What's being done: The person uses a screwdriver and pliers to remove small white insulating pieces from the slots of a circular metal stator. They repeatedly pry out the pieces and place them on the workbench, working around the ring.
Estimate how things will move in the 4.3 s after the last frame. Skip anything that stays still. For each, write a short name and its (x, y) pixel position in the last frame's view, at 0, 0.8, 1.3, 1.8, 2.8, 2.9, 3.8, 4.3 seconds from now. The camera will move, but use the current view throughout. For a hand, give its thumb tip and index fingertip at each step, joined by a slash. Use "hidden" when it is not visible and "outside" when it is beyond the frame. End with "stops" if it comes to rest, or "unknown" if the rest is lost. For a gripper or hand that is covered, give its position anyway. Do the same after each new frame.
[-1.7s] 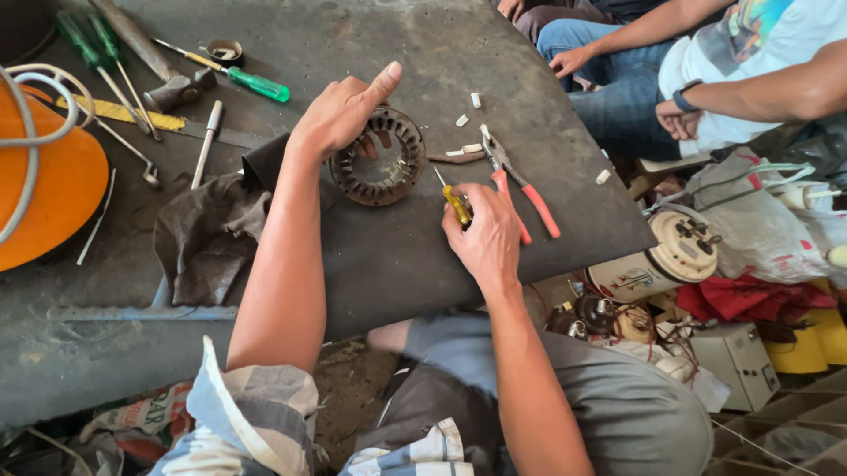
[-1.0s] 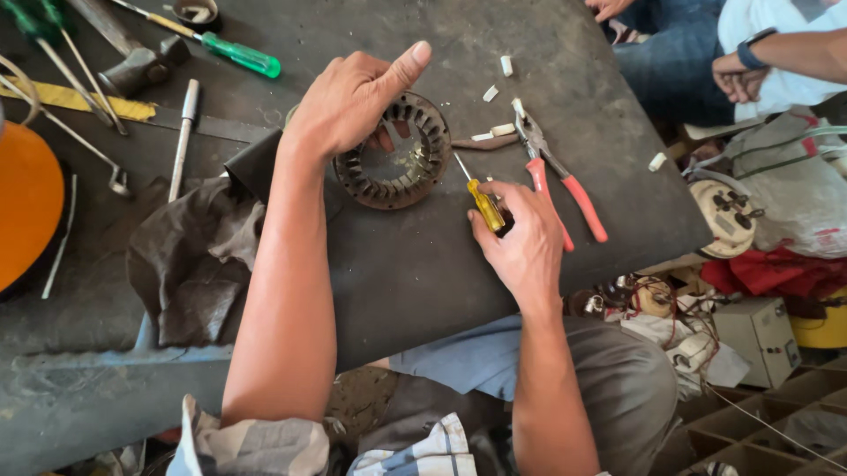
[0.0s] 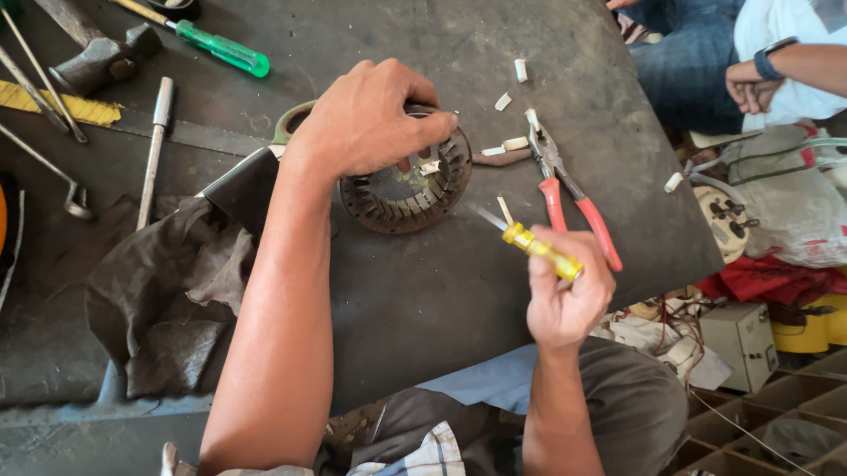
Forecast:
circular slotted metal stator: (405, 172) (415, 171) (418, 170) (429, 173) (425, 169) (424, 167) (427, 169) (422, 164)
small yellow-handled screwdriver: (527, 242) (464, 248) (476, 231) (509, 254) (508, 214) (502, 206) (501, 214) (533, 213)
left hand: (440, 120)/(425, 124) (456, 122)/(437, 111) (459, 122)/(440, 110) (473, 129)/(451, 109) (464, 116)/(451, 95) (459, 117)/(450, 94) (459, 120)/(463, 89) (439, 104)/(448, 83)
right hand: (531, 250)/(540, 231) (453, 263)/(464, 233) (468, 245)/(480, 219) (487, 253)/(502, 228) (502, 217)/(510, 204) (500, 216)/(508, 202) (494, 222)/(500, 203) (539, 230)/(542, 210)

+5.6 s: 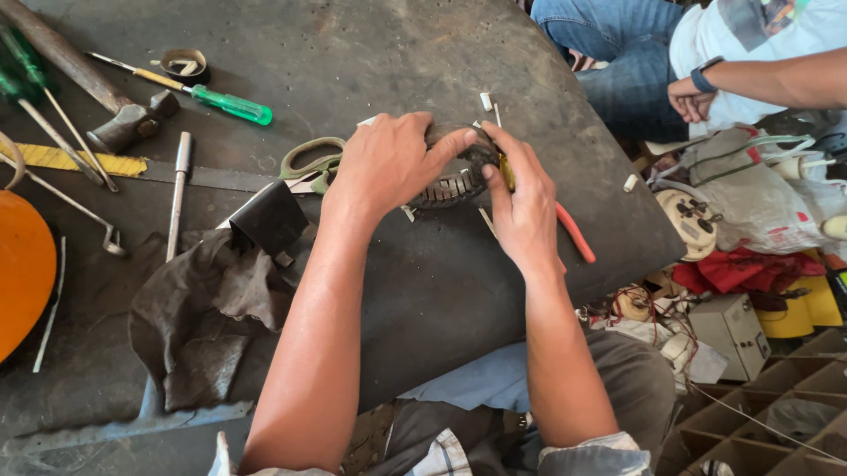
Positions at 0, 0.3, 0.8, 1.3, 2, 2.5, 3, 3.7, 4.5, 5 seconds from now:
circular slotted metal stator: (447, 169) (445, 167) (436, 195) (424, 201) (423, 203) (422, 203) (424, 203) (412, 209) stops
small yellow-handled screwdriver: (504, 167) (501, 170) (500, 190) (503, 189) (511, 194) (503, 176) (479, 197) (474, 197) (484, 189) (484, 183)
wooden-handled hammer: (91, 82) (91, 82) (91, 82) (91, 82) (91, 82) (91, 82) (91, 82) (91, 82) (91, 82) (83, 62)
left hand: (471, 134)/(418, 146) (460, 123)/(416, 129) (439, 136)/(415, 148) (427, 136)/(384, 165) (436, 152)/(385, 162) (394, 181)/(383, 165) (396, 176)/(386, 166) (403, 126)/(378, 115) (167, 89)/(136, 10) (171, 48)/outside
right hand: (490, 166)/(489, 125) (491, 170)/(492, 130) (481, 182)/(478, 157) (487, 192)/(484, 163) (494, 195)/(490, 171) (494, 204)/(475, 186) (487, 205)/(477, 179) (485, 195)/(479, 175) (470, 185)/(464, 175) (476, 184)/(470, 169)

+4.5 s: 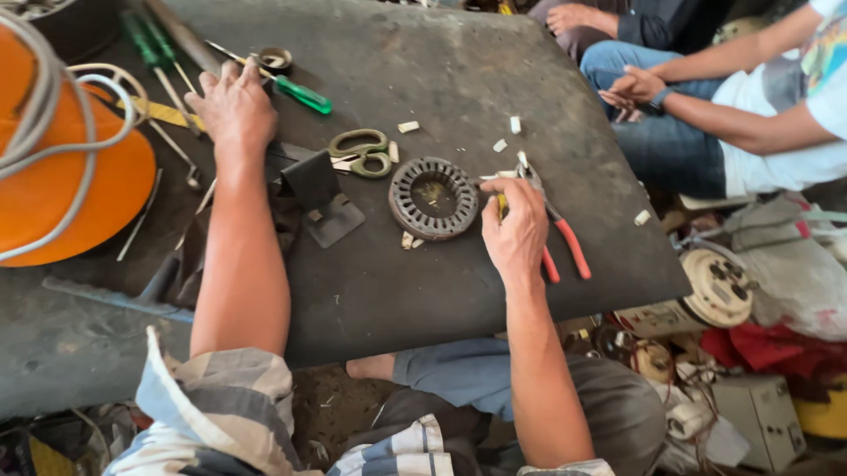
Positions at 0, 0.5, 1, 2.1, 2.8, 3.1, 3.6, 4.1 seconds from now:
wooden-handled hammer: (196, 50) (212, 49) (274, 41) (520, 248) (517, 232) (504, 235) (515, 223) (517, 209)
left hand: (263, 80)/(255, 19) (274, 49)/outside outside (473, 164)/(485, 128) (424, 176)/(454, 141) (419, 176)/(452, 133) (414, 178)/(446, 125) (412, 182)/(439, 126)
right hand: (493, 199)/(489, 187) (500, 199)/(496, 184) (527, 188)/(547, 163) (524, 304)/(538, 256) (540, 288)/(548, 241) (526, 284)/(533, 235) (535, 271)/(545, 227) (536, 265)/(548, 220)

